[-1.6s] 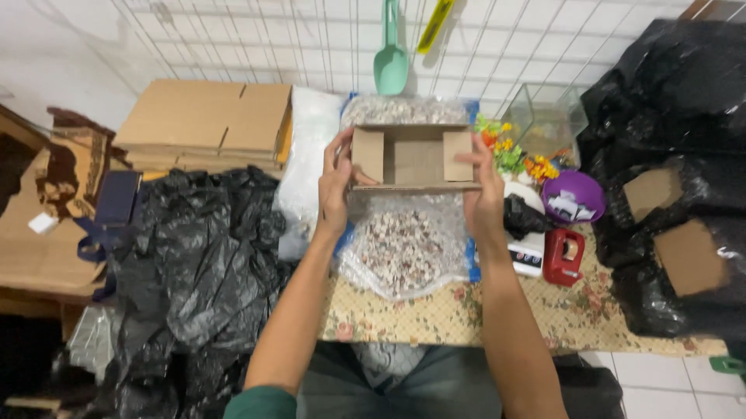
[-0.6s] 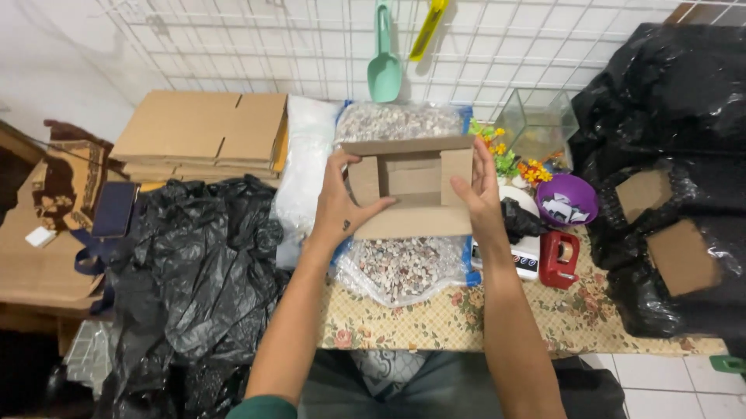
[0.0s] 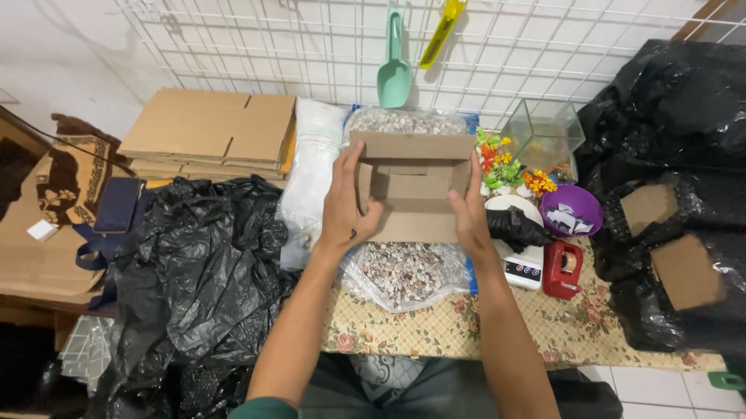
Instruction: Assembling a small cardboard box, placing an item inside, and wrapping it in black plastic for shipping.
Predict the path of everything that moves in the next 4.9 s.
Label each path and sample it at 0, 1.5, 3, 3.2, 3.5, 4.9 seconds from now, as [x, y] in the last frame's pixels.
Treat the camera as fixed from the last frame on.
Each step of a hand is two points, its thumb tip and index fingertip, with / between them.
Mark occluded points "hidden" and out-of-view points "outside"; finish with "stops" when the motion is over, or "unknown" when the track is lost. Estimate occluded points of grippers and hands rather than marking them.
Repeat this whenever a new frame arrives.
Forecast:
small cardboard box: [414, 187] [408, 185] [416, 184] [414, 180] [416, 179] [414, 169]
left hand: [371, 200]/[362, 143] [345, 172]/[342, 150] [380, 177]/[357, 154] [368, 173]/[359, 154] [368, 173]/[356, 149] [506, 246]/[535, 221]
right hand: [450, 193]/[475, 150] [373, 174]/[368, 175] [385, 189]/[400, 145] [437, 166]/[452, 136] [450, 165]/[486, 139] [533, 222]/[542, 216]

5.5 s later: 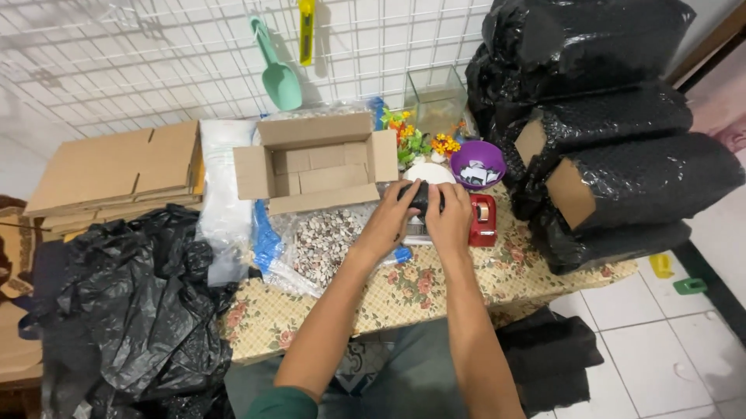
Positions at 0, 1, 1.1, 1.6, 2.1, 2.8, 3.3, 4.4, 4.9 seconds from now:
small cardboard box: [319, 163] [319, 163] [319, 163] [326, 186] [326, 188] [312, 179] [310, 175] [313, 179] [316, 190]
small black plastic-wrapped bundle: [421, 197] [420, 210] [392, 201] [329, 185] [329, 184] [323, 180] [334, 181] stops
left hand: [419, 210]/[421, 181] [413, 229]/[414, 200] [390, 220]/[388, 190] [318, 192]/[313, 173] [321, 187]/[317, 168] [298, 164]/[299, 144] [307, 167]/[302, 139] [328, 176]/[333, 153] [373, 217]/[354, 184]
right hand: [433, 186]/[435, 192] [450, 188]/[431, 209] [415, 174]/[399, 189] [321, 173]/[326, 160] [328, 174]/[329, 163] [312, 176]/[316, 164] [400, 137]/[395, 132] [442, 179]/[455, 176] [444, 172]/[450, 176]

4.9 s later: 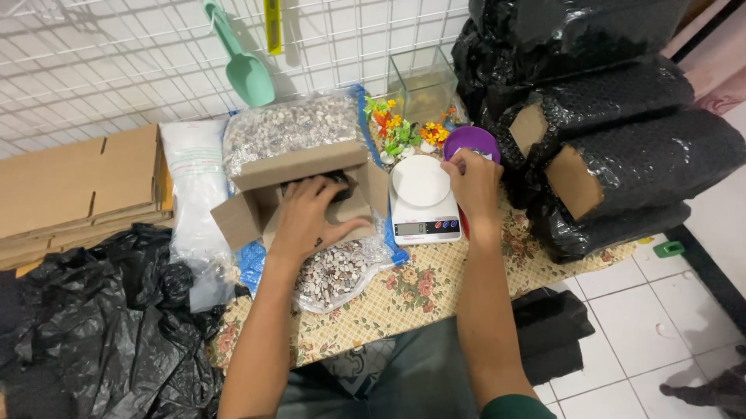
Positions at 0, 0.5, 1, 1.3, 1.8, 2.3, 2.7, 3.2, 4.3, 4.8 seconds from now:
small black plastic-wrapped bundle: [326, 185] [320, 204] [312, 202] [306, 201] [295, 199] [295, 199] [295, 199] [295, 199] [293, 194] [267, 203]
small round sticker: hidden [455, 160] [458, 156] [447, 148] [296, 165] [300, 177] [309, 178] [315, 180] hidden [306, 196]
left hand: [370, 223]/[346, 187] [372, 238]/[365, 206] [373, 229]/[363, 210] [371, 209]/[371, 204] [282, 181]/[294, 165] [297, 167]/[300, 161] [306, 172]/[307, 165] [312, 177]/[314, 167] [299, 176]/[295, 172] [224, 165]/[219, 170]
right hand: [440, 165]/[447, 168] [460, 153]/[462, 146] [465, 145]/[469, 142] [449, 140]/[450, 143] [299, 166]/[300, 168] [315, 171]/[314, 165] [323, 168]/[322, 155] [329, 165]/[326, 156] [404, 139]/[399, 130] [367, 143]/[364, 132]

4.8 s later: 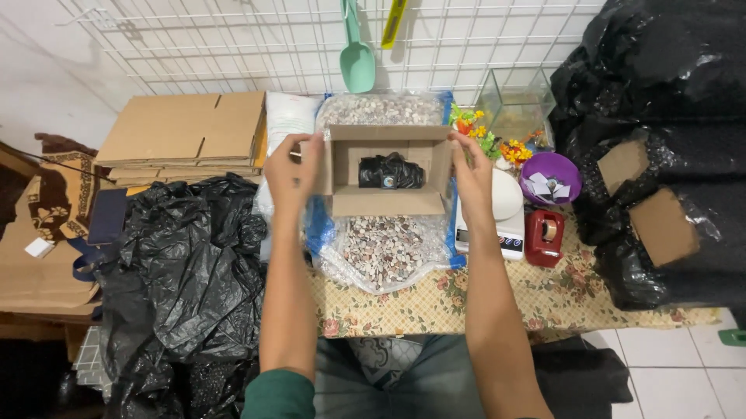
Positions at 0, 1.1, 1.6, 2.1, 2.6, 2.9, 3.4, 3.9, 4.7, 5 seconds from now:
small cardboard box: [387, 171] [389, 157] [388, 150] [381, 156] [384, 161] stops
left hand: [321, 135]/[314, 139] [374, 188]/[357, 169] [367, 177]/[356, 159] [356, 166]/[311, 126] [356, 165]/[332, 128] [343, 162]/[337, 134] [346, 160]/[349, 140] [408, 190]/[393, 149] [465, 220]/[478, 202] [545, 272]/[575, 229]
right hand: [454, 143]/[452, 132] [460, 145]/[447, 122] [447, 150]/[441, 143] [406, 175]/[460, 119] [405, 172]/[436, 132] [430, 150]/[437, 134] [426, 159]/[440, 132] [427, 156]/[428, 134] [568, 240]/[569, 234] [569, 238]/[563, 244]

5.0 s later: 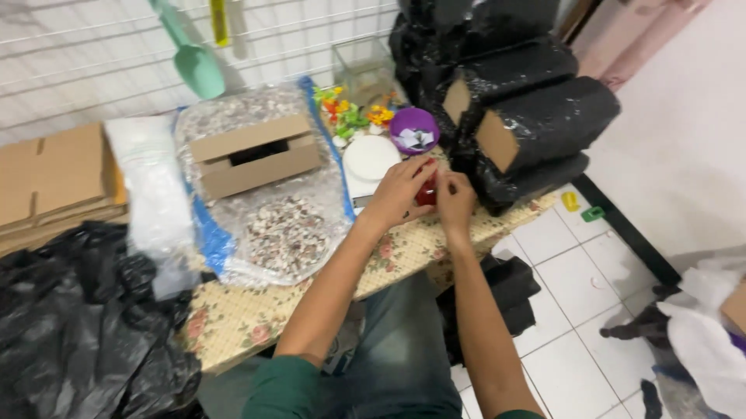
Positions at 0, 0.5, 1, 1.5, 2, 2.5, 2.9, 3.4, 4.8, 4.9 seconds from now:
piece of clear tape: hidden hidden hidden hidden hidden [437, 199] [439, 193] [265, 184] stops
left hand: [433, 208]/[442, 164] [426, 197]/[438, 161] [431, 197]/[437, 172] [428, 203]/[437, 171] [428, 203]/[436, 173] [426, 204]/[436, 174] [425, 201]/[435, 165] [240, 175]/[237, 157] [259, 178]/[258, 184] [255, 176]/[255, 181]
right hand: [442, 174]/[440, 180] [432, 177]/[432, 183] [441, 190]/[438, 203] [442, 187]/[435, 200] [435, 191]/[434, 200] [437, 198]/[438, 204] [438, 192]/[443, 192] [284, 176]/[273, 182] [268, 169]/[264, 177] [270, 168]/[266, 159]

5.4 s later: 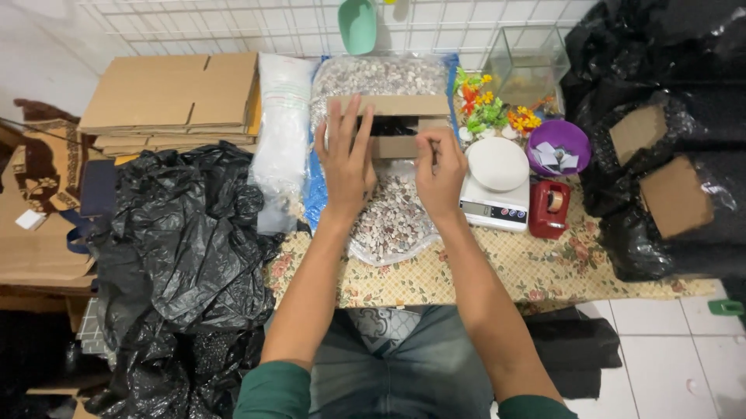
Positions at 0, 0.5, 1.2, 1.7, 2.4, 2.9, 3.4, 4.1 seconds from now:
piece of clear tape: [417, 142] [397, 144] [383, 121] [384, 120] [390, 129] stops
left hand: [367, 135]/[373, 106] [382, 136]/[383, 123] [375, 137]/[376, 118] [372, 140]/[377, 113] [376, 142]/[386, 117] [376, 141]/[386, 117] [378, 140]/[386, 116] [377, 140]/[381, 122]
right hand: [425, 135]/[420, 143] [399, 137]/[396, 141] [384, 124]/[383, 129] [386, 126]/[385, 131] [390, 129]/[389, 140] [391, 131]/[390, 125] [387, 137]/[391, 135] [402, 129]/[398, 127]

